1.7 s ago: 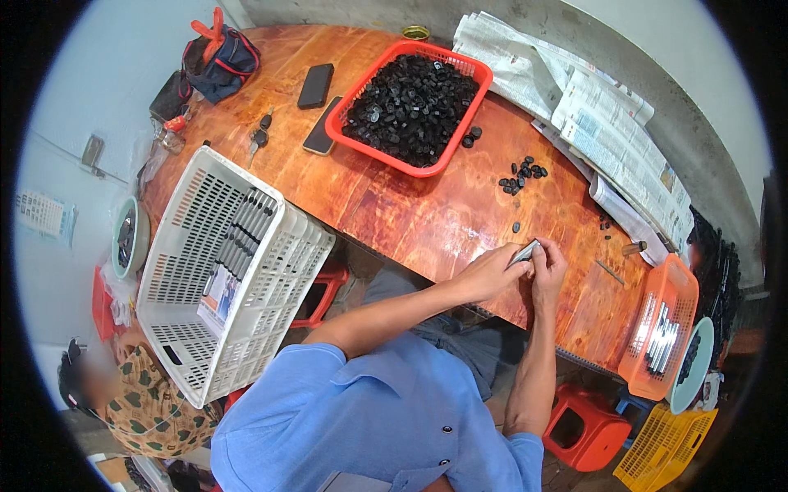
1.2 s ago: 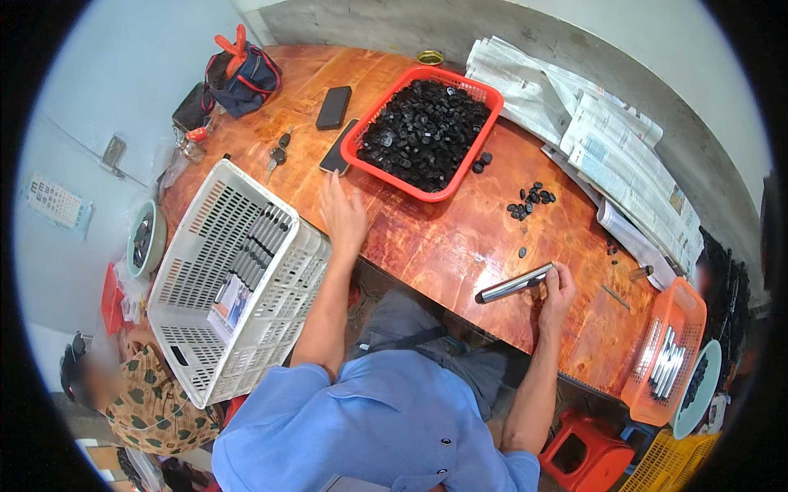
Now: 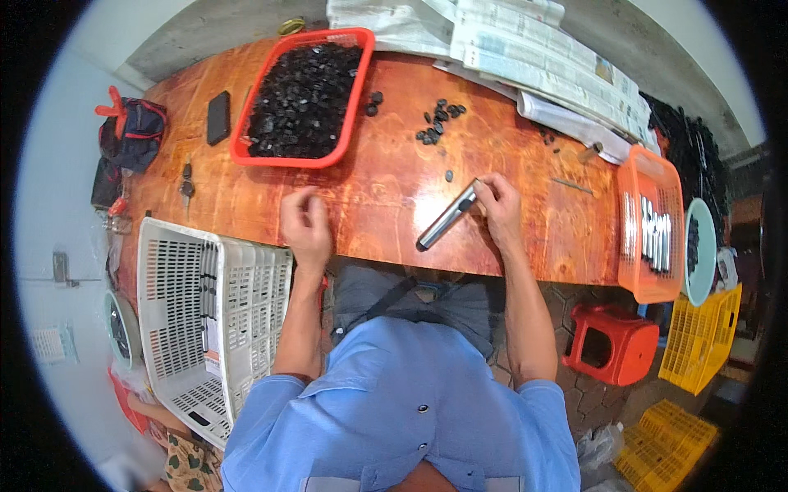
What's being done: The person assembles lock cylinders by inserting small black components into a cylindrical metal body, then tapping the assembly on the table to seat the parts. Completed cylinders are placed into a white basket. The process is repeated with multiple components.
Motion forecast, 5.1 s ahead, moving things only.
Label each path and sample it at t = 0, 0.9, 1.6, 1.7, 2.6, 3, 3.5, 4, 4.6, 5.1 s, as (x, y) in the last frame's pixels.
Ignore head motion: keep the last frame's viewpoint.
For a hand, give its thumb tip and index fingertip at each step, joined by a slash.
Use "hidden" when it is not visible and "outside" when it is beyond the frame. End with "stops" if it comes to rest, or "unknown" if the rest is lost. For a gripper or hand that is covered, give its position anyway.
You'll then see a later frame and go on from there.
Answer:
silver metal cylinder: (448, 216) (466, 211) (457, 223) (457, 224) (458, 223) (467, 212) (475, 208) (462, 218) (466, 209) (457, 214)
left hand: (314, 199)/(312, 190) (475, 203)/(477, 221) (465, 194)/(479, 215) (468, 196)/(479, 216) (466, 194)/(477, 216) (469, 195)/(475, 219) (478, 195)/(481, 219) (467, 208)/(478, 199) (473, 214)/(470, 190) (459, 201)/(470, 194)
right hand: (477, 182)/(474, 188) (488, 179)/(480, 196) (488, 180)/(480, 194) (486, 181)/(480, 196) (486, 180)/(479, 196) (486, 181)/(480, 196) (493, 180)/(487, 194) (496, 179)/(485, 180) (480, 203)/(482, 194) (484, 202)/(483, 198)

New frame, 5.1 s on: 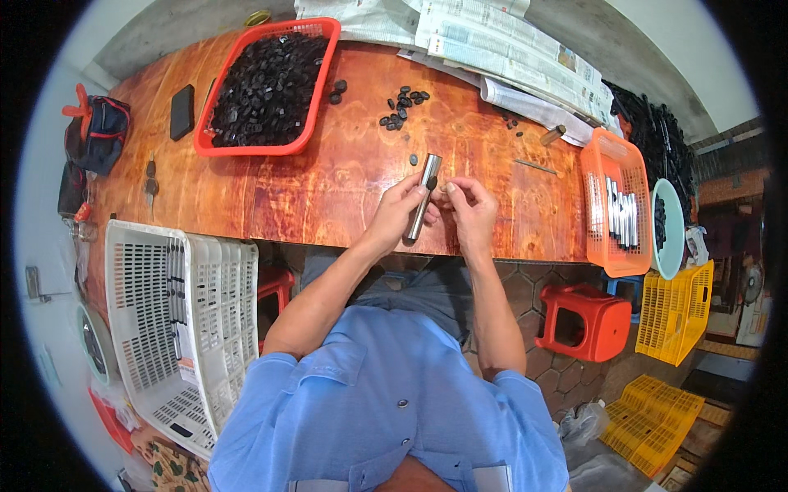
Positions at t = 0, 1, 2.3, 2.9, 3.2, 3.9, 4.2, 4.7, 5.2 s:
silver metal cylinder: (422, 198) (419, 205) (434, 205) (435, 203) (408, 202) (396, 198) stops
black oval button piece: (431, 183) hidden (447, 201) (449, 199) (450, 188) (369, 140) stops
black oval button piece: hidden hidden hidden hidden hidden hidden (409, 87) (454, 160) (452, 170)
left hand: (423, 185)/(434, 178) (424, 177)/(437, 198) (439, 213)/(438, 184) (440, 214)/(437, 182) (415, 195)/(418, 180) (401, 191)/(404, 177) (397, 188)/(409, 186) (402, 191)/(409, 179) (397, 193)/(405, 175)
right hand: (449, 185)/(448, 181) (444, 197)/(443, 196) (448, 207)/(454, 195) (450, 203)/(452, 193) (454, 191)/(455, 180) (416, 92)/(407, 88) (414, 88)/(409, 83) (453, 166)/(455, 155) (455, 174)/(458, 163)

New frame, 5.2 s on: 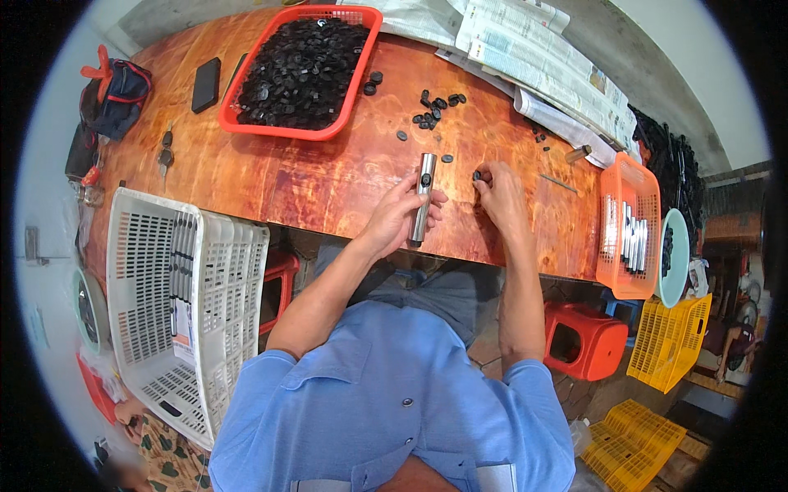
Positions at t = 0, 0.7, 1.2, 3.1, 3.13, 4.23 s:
silver metal cylinder: (421, 199) (427, 205) (431, 243) (452, 215) stops
black oval button piece: (478, 176) (437, 188) hidden hidden hidden hidden
left hand: (424, 192)/(432, 175) (427, 194)/(438, 182) (444, 217)/(447, 241) (452, 229)/(462, 209) stops
right hand: (480, 181)/(484, 170) (442, 201)/(446, 188) (456, 212)/(456, 201) (477, 194)/(485, 184) (475, 189)/(485, 179) (475, 180)/(492, 164)

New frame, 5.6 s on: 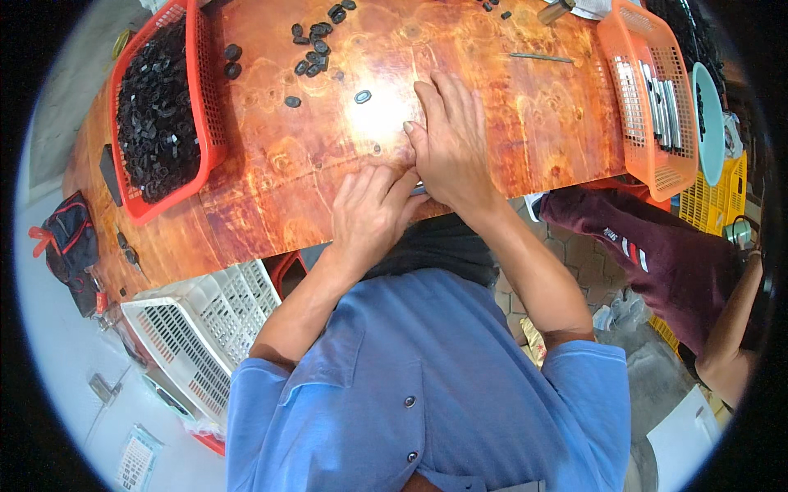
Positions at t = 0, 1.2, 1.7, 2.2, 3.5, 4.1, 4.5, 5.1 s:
silver metal cylinder: (416, 189) (413, 177) (390, 181) (384, 190) (380, 171) (378, 177) (378, 171) (390, 159)
black oval button piece: hidden hidden (394, 167) hidden hidden (378, 174) (387, 168) (399, 160)
left hand: (422, 199)/(417, 174) (416, 189)/(410, 169) (374, 149)/(406, 146) (375, 155)/(409, 169) (389, 163)/(407, 167) (392, 161)/(402, 158) (391, 162)/(401, 166) (409, 173)/(389, 129)
right hand: (411, 128)/(427, 85) (407, 119)/(430, 77) (450, 98)/(449, 84) (443, 99)/(441, 91) (437, 104)/(437, 97) (438, 105)/(438, 98) (438, 104)/(439, 97) (435, 129)/(429, 117)

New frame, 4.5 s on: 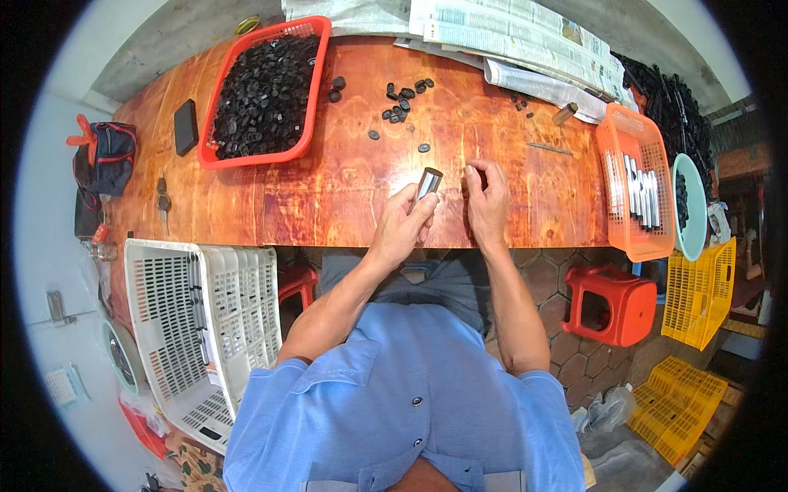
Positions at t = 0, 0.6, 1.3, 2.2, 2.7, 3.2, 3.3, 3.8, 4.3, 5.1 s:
silver metal cylinder: (421, 202) (430, 198) (430, 194) (404, 200) (405, 199) (406, 198) (404, 198) (404, 198) (404, 199) (411, 205)
black oval button piece: (432, 195) (440, 195) (448, 189) (385, 134) stops
black oval button piece: hidden hidden hidden hidden (428, 118) (446, 122) (451, 127) (463, 144) (464, 155) (416, 189)
left hand: (433, 195)/(437, 204) (442, 210)/(434, 177) (433, 203)/(425, 167) (406, 190)/(407, 170) (409, 191)/(411, 168) (406, 188)/(413, 170) (404, 188)/(412, 169) (403, 190)/(410, 167) (405, 194)/(413, 171) (413, 198)/(423, 176)
right hand: (471, 168)/(473, 165) (466, 183)/(464, 175) (450, 196)/(454, 186) (427, 106)/(420, 94) (431, 118)/(433, 111) (447, 120)/(446, 117) (454, 120)/(453, 117) (462, 150)/(465, 138) (467, 159)/(472, 150) (424, 195)/(423, 182)

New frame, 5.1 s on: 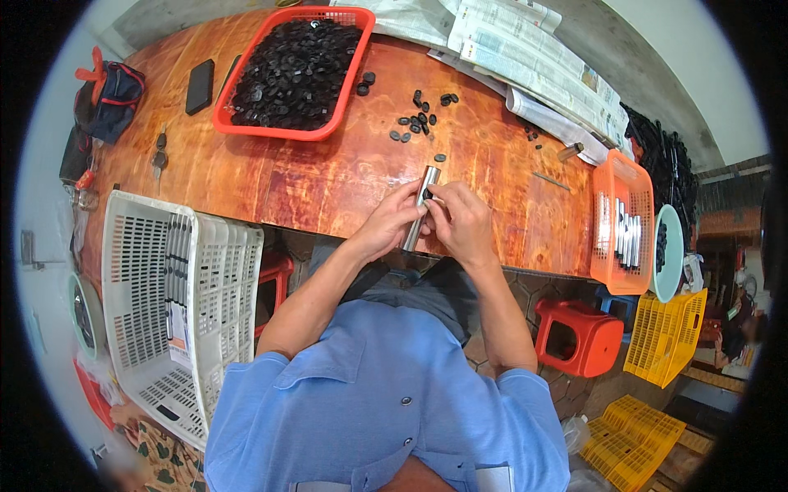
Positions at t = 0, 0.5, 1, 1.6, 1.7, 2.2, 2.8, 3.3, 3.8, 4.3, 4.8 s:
silver metal cylinder: (420, 209) (422, 256) (435, 258) (446, 233) (447, 225) (448, 221) (449, 228) stops
left hand: (423, 203)/(434, 184) (438, 225)/(440, 250) (449, 238)/(450, 260) (451, 239)/(457, 221) (450, 235)/(455, 213) (442, 231)/(455, 210) (446, 240)/(455, 220) (443, 241)/(452, 221) (443, 248)/(451, 226) (444, 245)/(453, 225) (445, 239)/(452, 219)
right hand: (434, 202)/(436, 189) (446, 217)/(443, 207) (449, 217)/(443, 216) (469, 210)/(464, 207) (471, 208)/(466, 206) (473, 218)/(471, 212) (474, 232)/(472, 226) (463, 192)/(478, 177) (462, 201)/(482, 179) (463, 199)/(484, 176) (464, 193)/(485, 173)

